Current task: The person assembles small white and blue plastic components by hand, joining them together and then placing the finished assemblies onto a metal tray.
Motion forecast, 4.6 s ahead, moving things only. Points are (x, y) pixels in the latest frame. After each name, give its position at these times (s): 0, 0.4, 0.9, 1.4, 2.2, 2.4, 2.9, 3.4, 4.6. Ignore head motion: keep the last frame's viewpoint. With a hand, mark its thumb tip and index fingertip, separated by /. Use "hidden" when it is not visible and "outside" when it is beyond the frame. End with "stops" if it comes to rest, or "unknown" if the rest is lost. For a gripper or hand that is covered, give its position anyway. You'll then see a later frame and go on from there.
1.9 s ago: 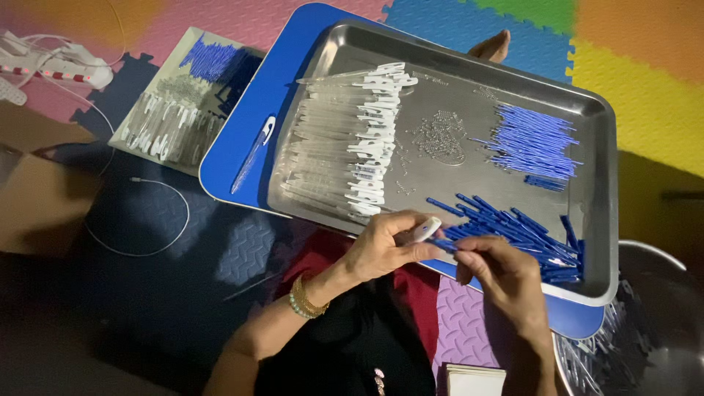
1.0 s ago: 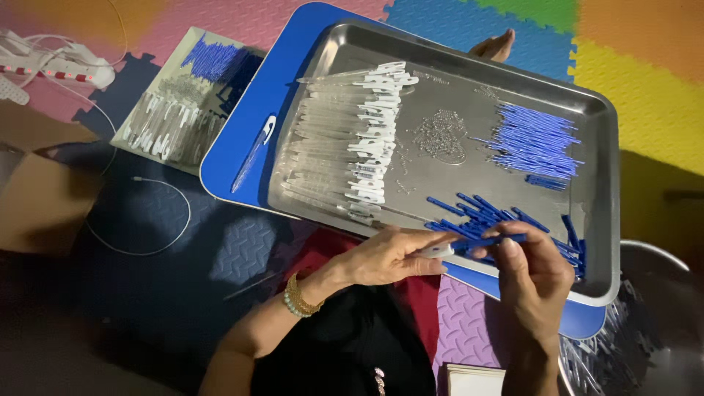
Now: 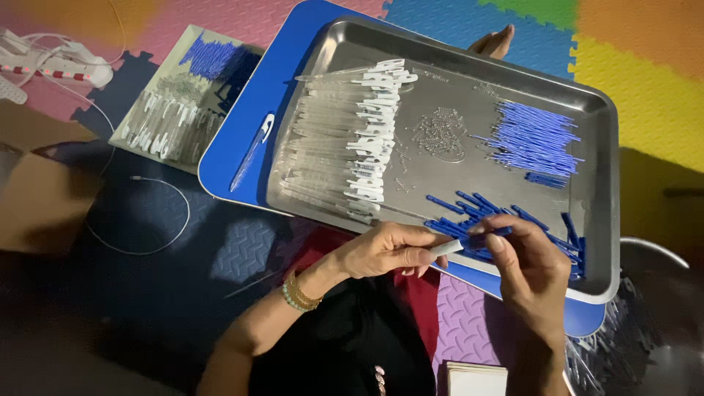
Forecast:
clear pen barrel with white clip: (442, 250) (443, 250) (450, 247) (452, 252) (452, 253) (451, 252) (451, 250) (449, 256) (456, 259)
dark blue pen plunger: (486, 235) (486, 236) (480, 235) (477, 247) (475, 248) (475, 249) (475, 250) (475, 251) (486, 258)
left hand: (432, 259)/(451, 261) (431, 258)/(455, 250) (438, 255)/(451, 263) (439, 260)/(467, 245) (439, 262)/(464, 246) (438, 263)/(464, 246) (438, 260)/(462, 243) (435, 266)/(461, 249) (444, 267)/(462, 274)
right hand: (491, 240)/(486, 224) (489, 241)/(486, 223) (484, 240)/(505, 229) (485, 248)/(484, 241) (471, 245)/(483, 248) (478, 250)/(481, 243) (475, 254)/(473, 241) (493, 246)/(481, 241) (506, 249)/(494, 252)

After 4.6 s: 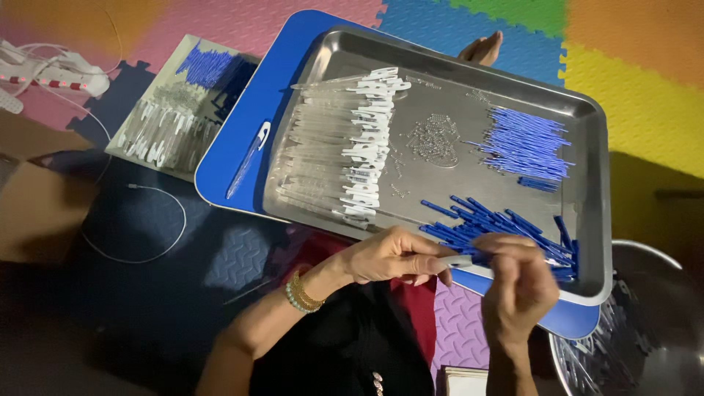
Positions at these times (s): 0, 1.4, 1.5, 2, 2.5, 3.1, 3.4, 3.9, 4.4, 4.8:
clear pen barrel with white clip: (452, 261) (433, 253) (435, 254) (444, 263) (438, 258) (443, 259) (443, 257) (445, 256) (445, 257) (453, 255)
dark blue pen plunger: (482, 260) (481, 247) (483, 248) (494, 254) (514, 252) (510, 254) (494, 252) (482, 252) stops
left hand: (441, 268)/(459, 275) (428, 260)/(448, 246) (430, 260)/(451, 240) (444, 267)/(459, 258) (436, 259)/(451, 256) (444, 263)/(455, 258) (443, 261)/(459, 249) (444, 261)/(461, 248) (442, 264)/(462, 250) (447, 260)/(465, 255)
right hand: (501, 250)/(489, 253) (538, 238)/(521, 232) (539, 242)/(519, 234) (541, 241)/(524, 238) (580, 242)/(562, 243) (565, 246)/(548, 246) (542, 245)/(524, 240) (512, 245)/(506, 240) (506, 247)/(498, 239) (505, 237)/(500, 233)

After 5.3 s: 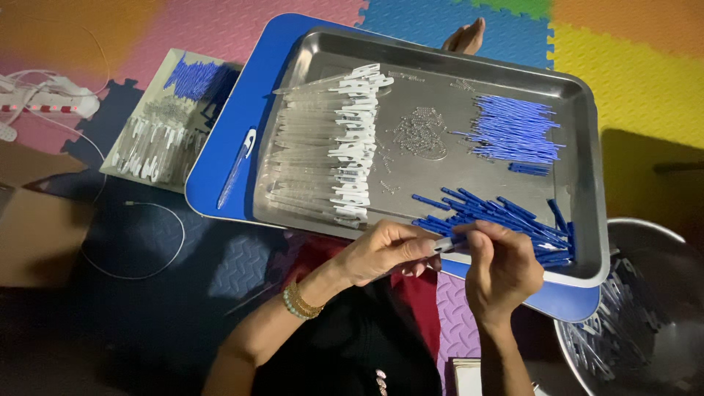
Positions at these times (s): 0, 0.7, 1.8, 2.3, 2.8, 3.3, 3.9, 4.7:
thin blue ink refill: hidden hidden hidden hidden hidden hidden (451, 176) (427, 197)
left hand: (430, 249)/(445, 255) (429, 230)/(444, 231) (392, 180)/(399, 177) (394, 178)/(395, 181) (410, 189)/(412, 189) (405, 191)/(410, 185) (418, 181)/(421, 168) (416, 174)/(417, 169)
right hand: (477, 231)/(485, 229) (459, 246)/(453, 222) (662, 332)/(703, 330) (510, 209)/(505, 203) (516, 218)/(518, 212) (502, 169)/(512, 156) (458, 189)/(454, 188) (436, 212)/(436, 207)

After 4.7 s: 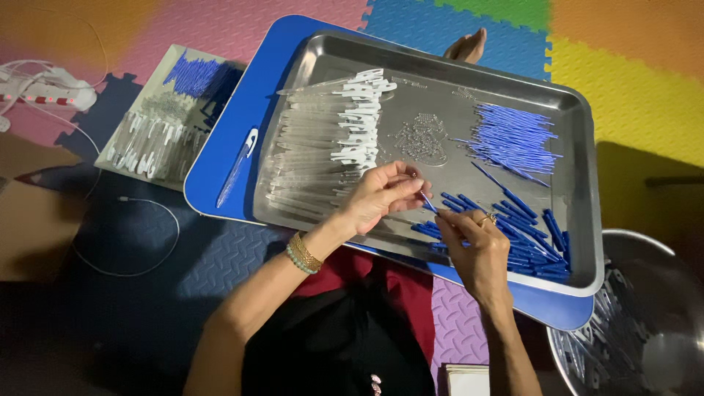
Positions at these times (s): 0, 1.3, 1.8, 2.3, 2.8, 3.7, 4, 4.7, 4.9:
thin blue ink refill: (430, 205) (376, 219) (364, 211) (388, 206) hidden hidden hidden hidden hidden
clear pen barrel with white clip: hidden (345, 218) (345, 212) (375, 208) (412, 215) (422, 193) (432, 207) (422, 222) (419, 218)
dark blue pen plunger: hidden hidden hidden hidden hidden (508, 198) (475, 224) (466, 228) (470, 230)
left hand: (420, 182)/(421, 176) (344, 216)/(344, 213) (345, 218)/(350, 211) (384, 214)/(387, 210) (414, 229)/(427, 202) (421, 198)/(439, 174) (448, 222)/(456, 198) (442, 236)/(449, 221) (442, 233)/(447, 222)
right hand: (439, 219)/(439, 214) (397, 228)/(387, 226) (389, 221)/(375, 217) (407, 200)/(406, 208) (423, 226)/(416, 168) (508, 214)/(511, 208) (478, 228)/(474, 218) (464, 236)/(477, 221) (474, 241)/(474, 226)

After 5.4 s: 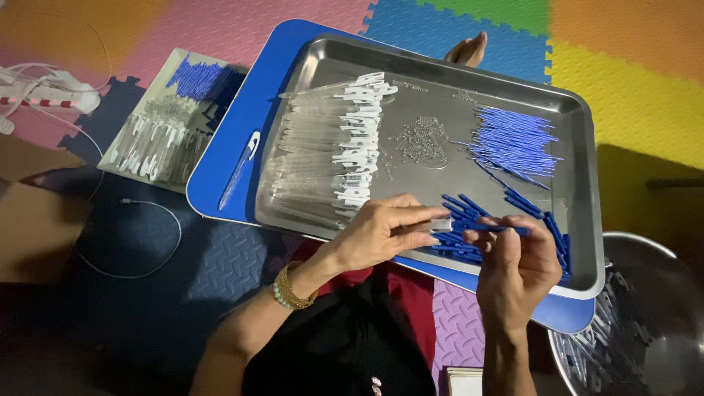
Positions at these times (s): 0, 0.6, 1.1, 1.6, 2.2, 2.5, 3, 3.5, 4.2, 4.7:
clear pen barrel with white clip: (435, 224) (432, 227) (436, 231) (435, 232) (436, 231) (438, 233) (449, 228) (452, 234) stops
left hand: (431, 243)/(446, 210) (423, 242)/(434, 219) (426, 245)/(438, 224) (422, 243)/(433, 225) (423, 242)/(436, 226) (426, 244)/(437, 231) (440, 241)/(451, 225) (443, 250)/(453, 232) (438, 251)/(450, 227) (438, 254)/(450, 237)
right hand: (507, 229)/(507, 223) (492, 232)/(491, 222) (482, 229)/(485, 225) (481, 230)/(478, 224) (488, 229)/(483, 224) (483, 232)/(484, 226) (466, 241)/(470, 228) (489, 234)/(489, 241) (476, 234)/(480, 244) (480, 235)/(480, 235)

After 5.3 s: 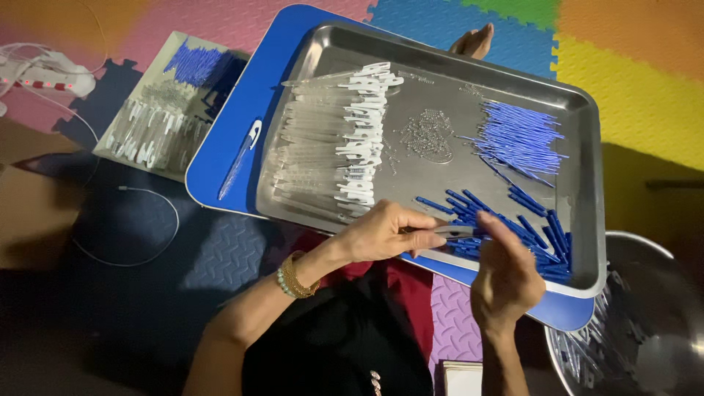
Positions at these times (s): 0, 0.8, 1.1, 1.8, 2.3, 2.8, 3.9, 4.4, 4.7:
clear pen barrel with white clip: (453, 230) (454, 242) (448, 243) (451, 247) (453, 248) (449, 245) (452, 236) hidden hidden
left hand: (441, 245)/(436, 252) (442, 250)/(447, 262) (435, 245)/(441, 259) (439, 250)/(451, 256) (442, 247)/(445, 265) (436, 246)/(438, 268) (436, 246)/(447, 249) (344, 186)/(347, 163) (258, 150)/(250, 134)
right hand: (486, 241)/(498, 227) (481, 258)/(479, 233) (491, 242)/(478, 228) (481, 249)/(468, 240) (478, 243)/(475, 242) (507, 247)/(503, 222) (488, 245)/(476, 218) (668, 287)/(679, 283) unknown

